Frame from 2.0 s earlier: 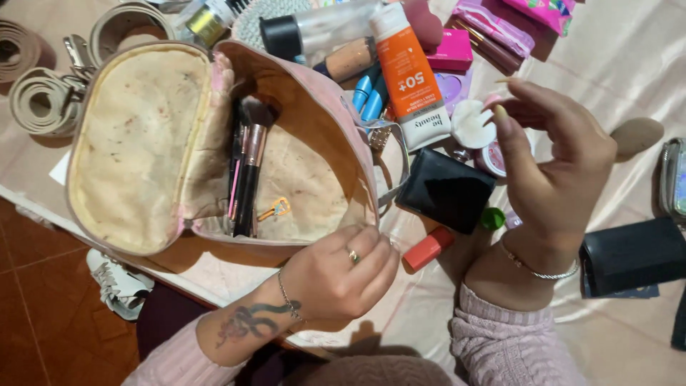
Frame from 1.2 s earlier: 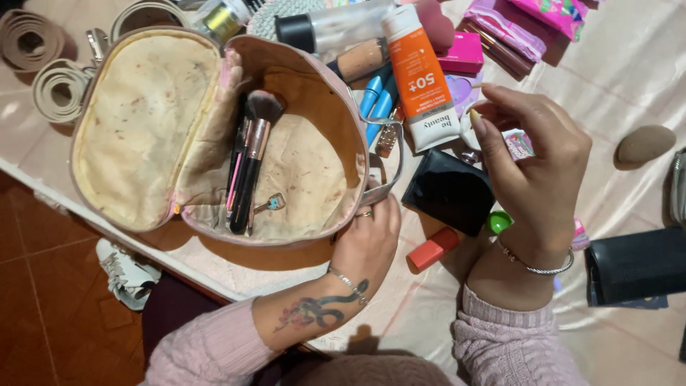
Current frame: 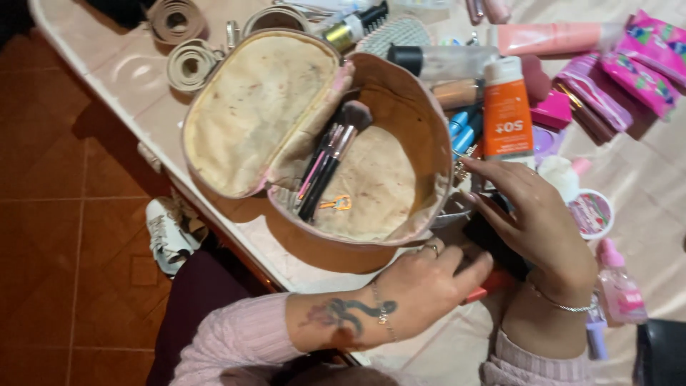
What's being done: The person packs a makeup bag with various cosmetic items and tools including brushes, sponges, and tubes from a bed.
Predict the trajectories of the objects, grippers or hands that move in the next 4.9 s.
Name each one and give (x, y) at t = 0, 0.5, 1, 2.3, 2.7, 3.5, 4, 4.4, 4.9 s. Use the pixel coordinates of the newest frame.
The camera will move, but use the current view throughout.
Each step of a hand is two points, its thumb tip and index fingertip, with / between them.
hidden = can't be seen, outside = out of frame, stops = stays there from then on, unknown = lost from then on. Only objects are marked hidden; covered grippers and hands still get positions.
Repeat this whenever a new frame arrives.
orange sunscreen tube: (507, 113) (507, 113) (507, 113) (507, 113) (507, 113) (599, 113) (396, 140) (365, 185) (366, 197)
left hand: (455, 278)/(479, 247) (314, 168)/(330, 140) (315, 172)/(317, 157) (321, 192)/(306, 154) (325, 191)/(309, 151) (367, 179)/(351, 130) (402, 177)/(369, 43) (371, 189)/(387, 119) (380, 193)/(403, 132)
right hand: (470, 201)/(466, 159) (467, 198)/(463, 160) (459, 198)/(456, 159) (532, 168)/(542, 144) (523, 165)/(540, 138) (550, 163)/(558, 156) (449, 229)/(475, 190) (447, 246)/(466, 213) (430, 274)/(431, 232)

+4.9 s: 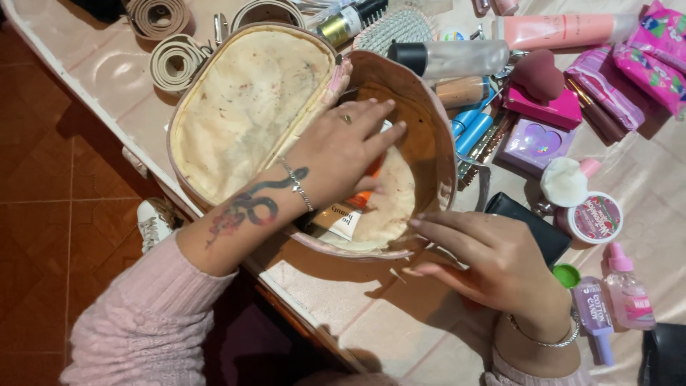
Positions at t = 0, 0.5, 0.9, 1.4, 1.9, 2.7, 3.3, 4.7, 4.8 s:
pink makeup bag: (313, 145) (313, 140) (293, 143) (258, 161) (264, 168) (241, 190) (245, 196) (256, 167) (254, 163)
orange sunscreen tube: (359, 191) (281, 195) stops
clear bottle with black cap: (448, 58) (448, 58) (448, 58) (448, 58) (448, 58) (448, 58) (345, 120) (303, 213) (296, 220)
left hand: (372, 186)/(395, 125) (308, 259)/(333, 174) (268, 238)/(277, 231) (260, 266)/(261, 247) (282, 276)/(277, 255) (274, 280)/(261, 272) (278, 288)/(266, 281) (289, 268)/(282, 255) (290, 266)/(282, 254)
right hand: (419, 267)/(419, 224) (421, 253)/(412, 235) (393, 262)/(383, 244) (381, 266)/(360, 252) (451, 222)/(440, 203) (441, 154)/(443, 128) (381, 130)/(350, 87) (331, 196)/(313, 175) (335, 203)/(311, 179)

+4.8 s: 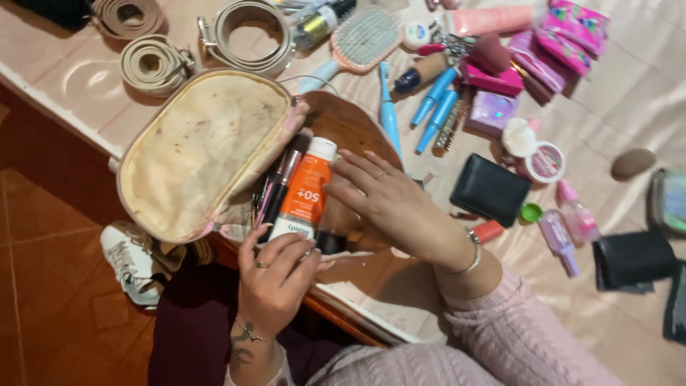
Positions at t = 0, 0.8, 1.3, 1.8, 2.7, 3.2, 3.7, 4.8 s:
pink makeup bag: (263, 169) (259, 182) (257, 167) (241, 169) stops
blue mascara tube: (433, 95) (433, 95) (433, 95) (420, 87) (338, 138) (323, 133) hidden hidden
blue mascara tube: (437, 121) (437, 121) (437, 121) (437, 121) (437, 121) (437, 121) (437, 121) (341, 149)
left hand: (323, 265)/(316, 254) (332, 269)/(324, 257) (342, 259)/(340, 253) (421, 137)/(420, 128) (316, 128)/(322, 127) (299, 130)/(293, 135) (354, 110)/(354, 114) (320, 142)/(339, 133)
right hand: (362, 200)/(337, 180) (553, 165)/(561, 149) (534, 160)/(543, 146) (537, 158)/(547, 145) (533, 158)/(546, 149) (527, 166)/(536, 155) (525, 168)/(533, 155) (507, 173)/(520, 149)

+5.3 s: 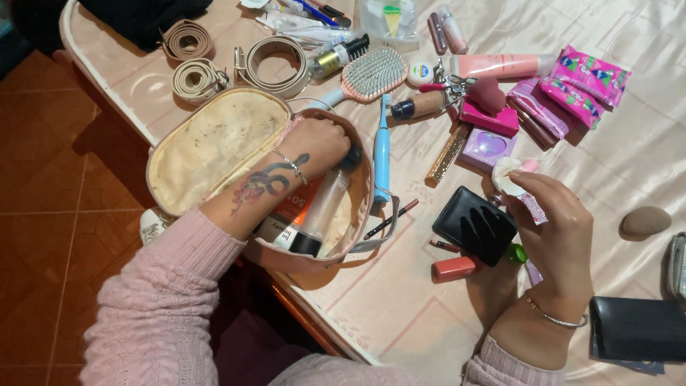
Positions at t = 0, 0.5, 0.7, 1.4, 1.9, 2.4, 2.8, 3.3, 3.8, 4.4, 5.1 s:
gold glitter mascara tube: (448, 153) (448, 153) (441, 146) (410, 114) (339, 157) (338, 159) (338, 163) hidden hidden (338, 168) (338, 168)
eyelash curler with white and pink handles: (443, 85) (443, 85) (443, 85) (443, 85) (443, 85) (443, 85) (443, 85) (443, 83) (443, 88) (343, 134) (304, 165)
left hand: (334, 149)/(335, 150) (358, 168)/(356, 164) (457, 168)/(458, 168) (369, 119)/(389, 108) (322, 149)/(326, 149) (311, 143)/(320, 145) (314, 148)/(316, 146) (410, 93)/(418, 82) (428, 65)/(419, 65) (310, 107)/(313, 114) (259, 151)/(271, 149)

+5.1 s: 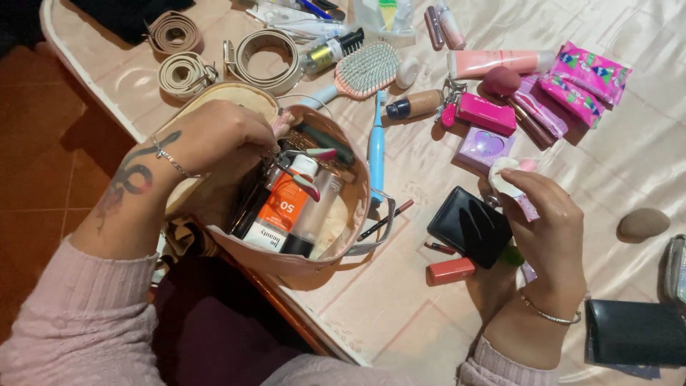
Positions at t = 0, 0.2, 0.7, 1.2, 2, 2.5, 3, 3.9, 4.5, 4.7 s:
eyelash curler with white and pink handles: (297, 164) (304, 155) (323, 157) (307, 172) stops
eyelash curler with hot pink handles: (450, 104) (450, 104) (450, 104) (450, 104) (450, 104) (452, 98) (363, 81) (321, 167) (323, 159) (323, 159)
left hand: (259, 153)/(271, 151) (272, 144)/(281, 145) (299, 138)/(309, 134) (294, 150)/(306, 127) (279, 133)/(293, 129) (447, 133)/(443, 135) (357, 98)/(334, 110) (329, 174)/(314, 176) (304, 185)/(301, 175) (301, 188)/(295, 178)
right hand: (503, 196)/(507, 171) (502, 196)/(505, 172) (499, 196)/(501, 170) (489, 199)/(491, 178) (490, 204)/(489, 181) (492, 203)/(497, 179) (492, 200)/(498, 180) (493, 207)/(499, 183) (529, 215)/(545, 186) (543, 231)/(568, 196)

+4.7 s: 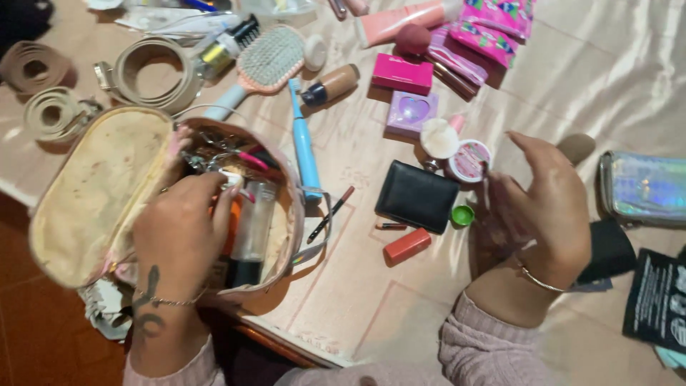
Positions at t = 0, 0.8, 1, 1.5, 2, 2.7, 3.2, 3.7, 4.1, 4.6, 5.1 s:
white cotton pads: (438, 138) (534, 122) (526, 123) (526, 123) (526, 123) (526, 123) (526, 123) (526, 123) (526, 123) hidden hidden
small pink spray bottle: (537, 222) (537, 222) (537, 222) (537, 222) (537, 222) (537, 222) (506, 190) (453, 194) (350, 235) (280, 234) hidden
lip gloss with pink cap: (453, 125) (453, 125) (455, 143) (440, 143) (449, 122) (480, 121) (445, 132) stops
left hand: (233, 191)/(224, 182) (234, 193)/(221, 182) (218, 188)/(204, 181) (220, 200)/(208, 192) (227, 219)/(213, 210) (224, 215)/(205, 195) (230, 211)/(211, 187) (259, 213)/(237, 188) (339, 258)/(341, 205) (304, 255)/(292, 192) (304, 248)/(305, 222)
right hand: (493, 174)/(509, 133) (471, 140)/(492, 105) (437, 162)/(471, 106) (454, 148)/(470, 118) (452, 136)/(473, 98) (440, 159)/(457, 117) (489, 190)/(506, 160) (467, 199)/(475, 171) (376, 248)/(384, 220) (418, 219)/(430, 207) (378, 270)/(366, 255)

